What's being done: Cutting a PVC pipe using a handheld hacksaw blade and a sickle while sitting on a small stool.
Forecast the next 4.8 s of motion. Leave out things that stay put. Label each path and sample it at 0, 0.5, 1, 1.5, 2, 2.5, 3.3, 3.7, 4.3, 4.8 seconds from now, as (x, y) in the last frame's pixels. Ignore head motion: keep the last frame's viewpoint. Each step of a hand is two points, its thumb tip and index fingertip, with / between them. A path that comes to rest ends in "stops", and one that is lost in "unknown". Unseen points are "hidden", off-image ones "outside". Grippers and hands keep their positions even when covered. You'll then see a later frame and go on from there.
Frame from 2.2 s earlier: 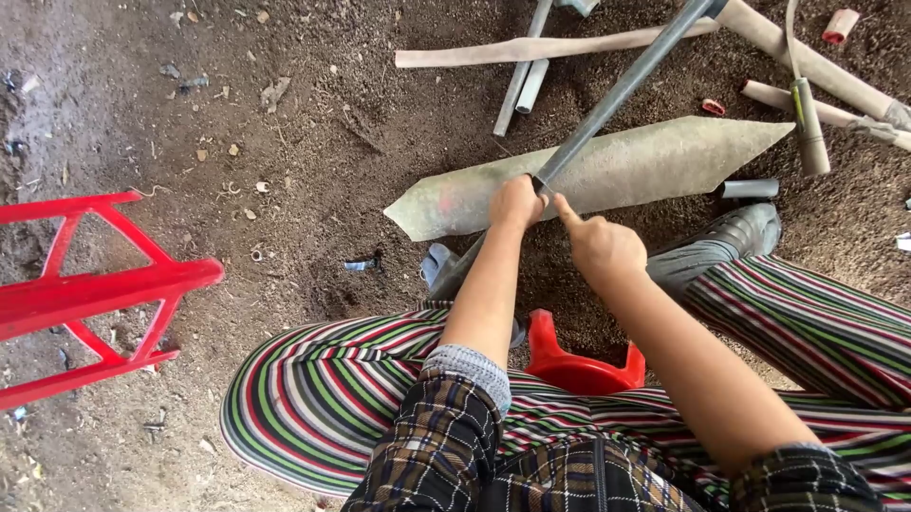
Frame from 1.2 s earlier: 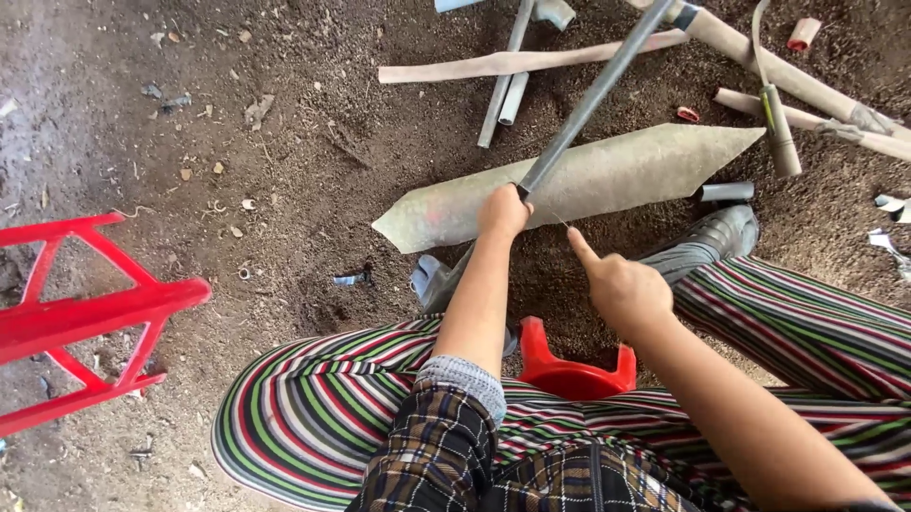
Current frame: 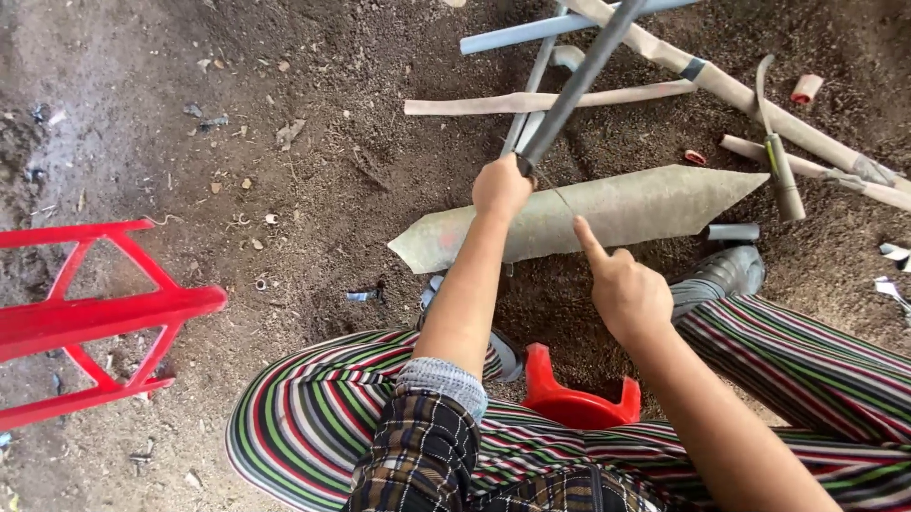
grey PVC pipe: (532, 154) (541, 145) (559, 124) (556, 127) (548, 172) (532, 172) (574, 181) (572, 183) (572, 186) (558, 180)
hacksaw blade: (554, 188) (562, 176) (592, 164) (577, 146) (547, 190) (540, 191) (558, 178) (561, 191) (561, 194) (555, 202)
left hand: (523, 178)/(520, 175) (536, 177)/(527, 169) (558, 149)/(545, 143) (548, 157)/(543, 137) (530, 203)/(524, 199) (521, 197)/(510, 192) (540, 213)/(535, 200) (544, 211)/(535, 202) (547, 216)/(540, 214) (528, 196)/(529, 211)
right hand: (617, 277)/(582, 220) (632, 248)/(589, 199) (662, 251)/(624, 196) (646, 247)/(621, 197) (613, 273)/(580, 225) (601, 280)/(572, 230) (610, 258)/(588, 212) (615, 272)/(592, 225) (613, 280)/(591, 231) (611, 293)/(586, 246)

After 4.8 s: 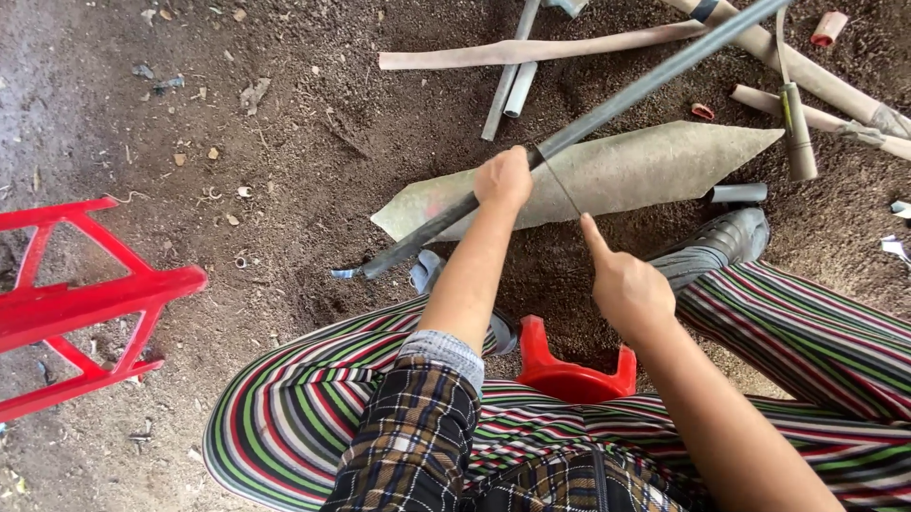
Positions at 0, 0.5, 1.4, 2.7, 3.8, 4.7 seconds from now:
grey PVC pipe: (555, 144) (549, 152) (530, 149) (536, 156) (518, 110) (520, 147)
hacksaw blade: (554, 174) (537, 159) (541, 188) (533, 170) (538, 148) (545, 184)
left hand: (523, 163)/(523, 178) (522, 182)/(522, 181) (505, 179)/(506, 179) (514, 182)/(513, 183) (513, 129)/(505, 128) (502, 179)/(503, 180)
right hand: (616, 273)/(587, 221) (583, 240)/(558, 192) (606, 281)/(574, 228) (594, 267)/(563, 215) (587, 254)/(601, 199) (606, 264)/(575, 217)

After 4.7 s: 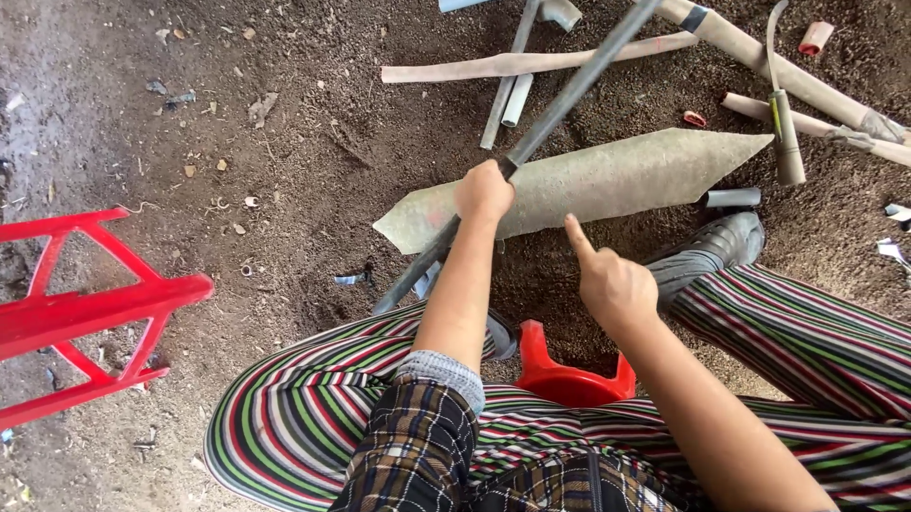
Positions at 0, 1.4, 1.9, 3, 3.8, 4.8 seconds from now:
grey PVC pipe: (518, 155) (548, 146) (553, 162) (541, 165) (543, 126) (516, 145)
hacksaw blade: (541, 189) (555, 150) (546, 173) (529, 179) (545, 158) (498, 166)
left hand: (501, 185)/(502, 186) (534, 183)/(528, 176) (523, 198)/(523, 199) (512, 204)/(510, 201) (508, 158)/(504, 161) (481, 184)/(483, 184)
right hand: (602, 267)/(571, 221) (614, 232)/(606, 191) (617, 248)/(588, 204) (593, 257)/(561, 211) (604, 242)/(601, 181) (569, 251)/(540, 199)

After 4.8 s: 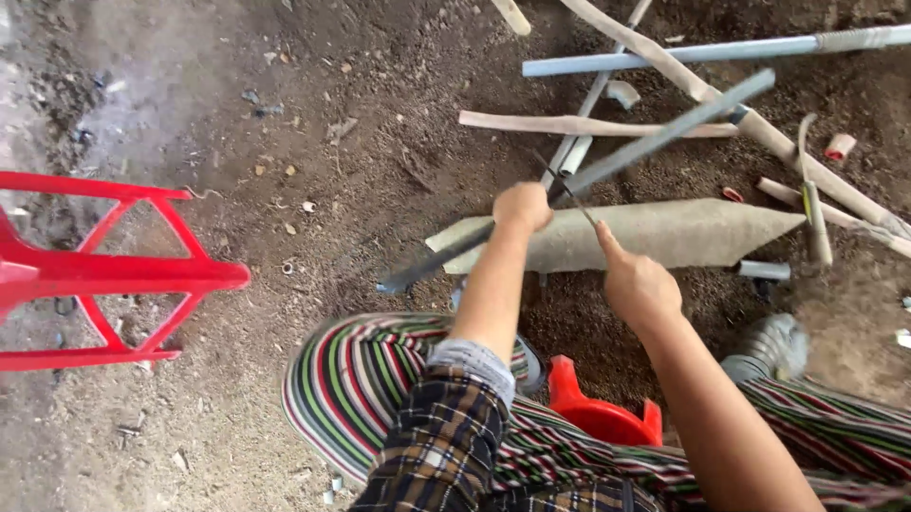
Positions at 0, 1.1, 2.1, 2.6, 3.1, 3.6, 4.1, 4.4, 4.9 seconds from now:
grey PVC pipe: (576, 183) (608, 209) (609, 201) (604, 214) (586, 188) (612, 197) (637, 226) (630, 226) (622, 224)
hacksaw blade: (568, 191) (580, 195) (575, 171) (578, 199) (576, 190) (765, 160) (811, 214) (798, 216) (785, 219)
left hand: (540, 212)/(539, 213) (575, 235)/(565, 234) (577, 231)/(563, 228) (573, 243)/(563, 244) (553, 210)/(551, 213) (593, 230)/(594, 219) (607, 249)/(600, 245) (603, 251)/(595, 249) (600, 249)/(585, 247)
right hand: (622, 272)/(600, 225) (614, 263)/(598, 222) (608, 243)/(593, 205) (608, 256)/(594, 222) (618, 252)/(618, 223) (717, 200)/(721, 181) (795, 205)/(779, 196) (785, 208)/(770, 199) (774, 209)/(764, 203)

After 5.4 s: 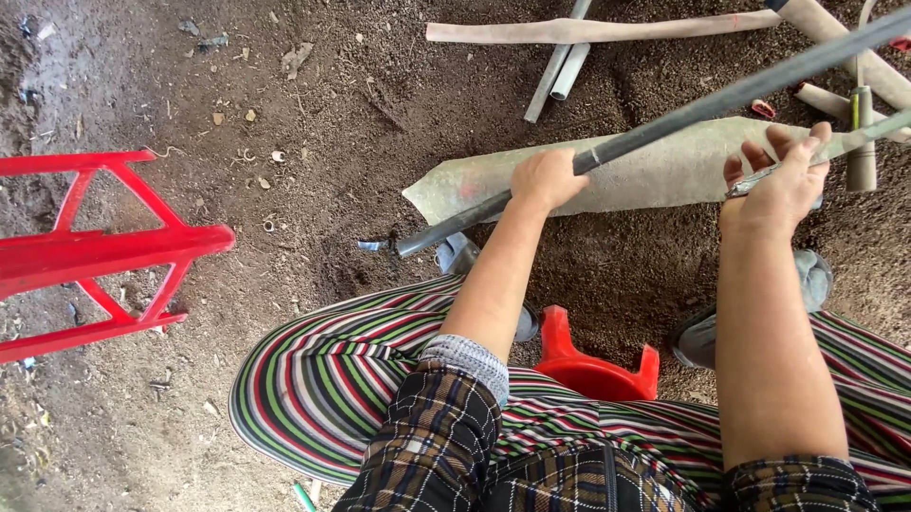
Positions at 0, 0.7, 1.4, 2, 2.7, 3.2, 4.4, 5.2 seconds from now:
grey PVC pipe: (609, 151) (578, 131) (597, 145) (589, 144) (595, 144) (586, 148) (568, 137) (581, 143)
hacksaw blade: (831, 149) (569, 132) (586, 149) (559, 133) (563, 124) (562, 131) (558, 151) (555, 126)
left hand: (585, 182)/(579, 174) (561, 163)/(543, 150) (574, 177)/(566, 170) (560, 178)/(551, 171) (560, 174)/(556, 165) (554, 177)/(551, 166) (533, 170)/(534, 164) (550, 175)/(545, 176)
right hand: (817, 143)/(822, 126) (608, 202)/(612, 190) (616, 205)/(617, 208) (600, 192)/(602, 204) (600, 195)/(599, 198) (592, 196)/(592, 197) (596, 235)/(596, 238) (595, 197)/(595, 198)

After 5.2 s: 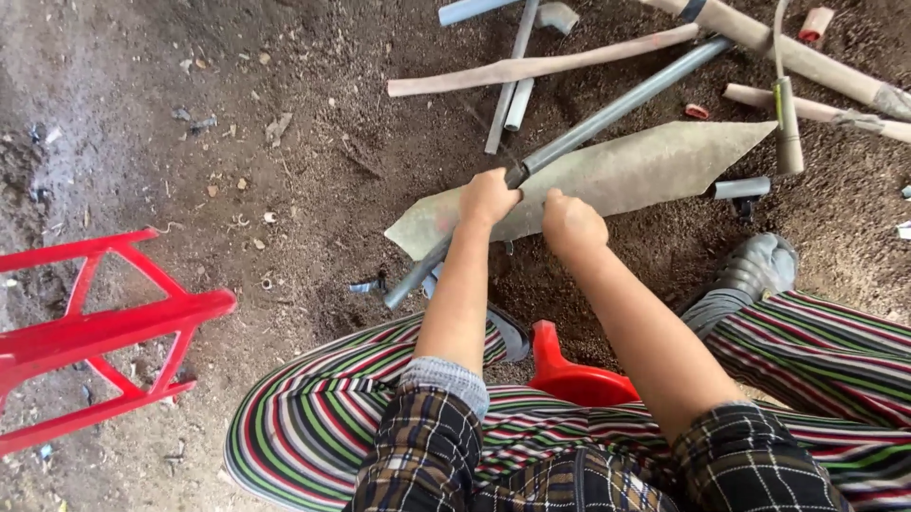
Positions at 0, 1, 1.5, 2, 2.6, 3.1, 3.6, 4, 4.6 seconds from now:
grey PVC pipe: (535, 162) (524, 163) (527, 166) (522, 172) (441, 227) (465, 188) (478, 180) (476, 164) (496, 132)
hacksaw blade: (510, 151) (496, 151) (493, 149) (487, 150) (506, 178) (533, 106) (593, 137) (578, 150) (608, 144)
left hand: (513, 195)/(509, 196) (502, 198)/(499, 198) (505, 201)/(503, 200) (510, 209)/(503, 211) (510, 192)/(507, 191) (525, 170)/(525, 152) (544, 167)/(547, 160) (551, 199)/(546, 174) (467, 371)/(485, 338)
right hand: (557, 209)/(558, 210) (552, 214)/(551, 214) (549, 212)/(553, 211) (546, 215)/(549, 216) (556, 225)/(558, 230) (570, 184)/(580, 199) (609, 206)/(622, 211) (605, 221)/(621, 202) (779, 110)/(818, 105)

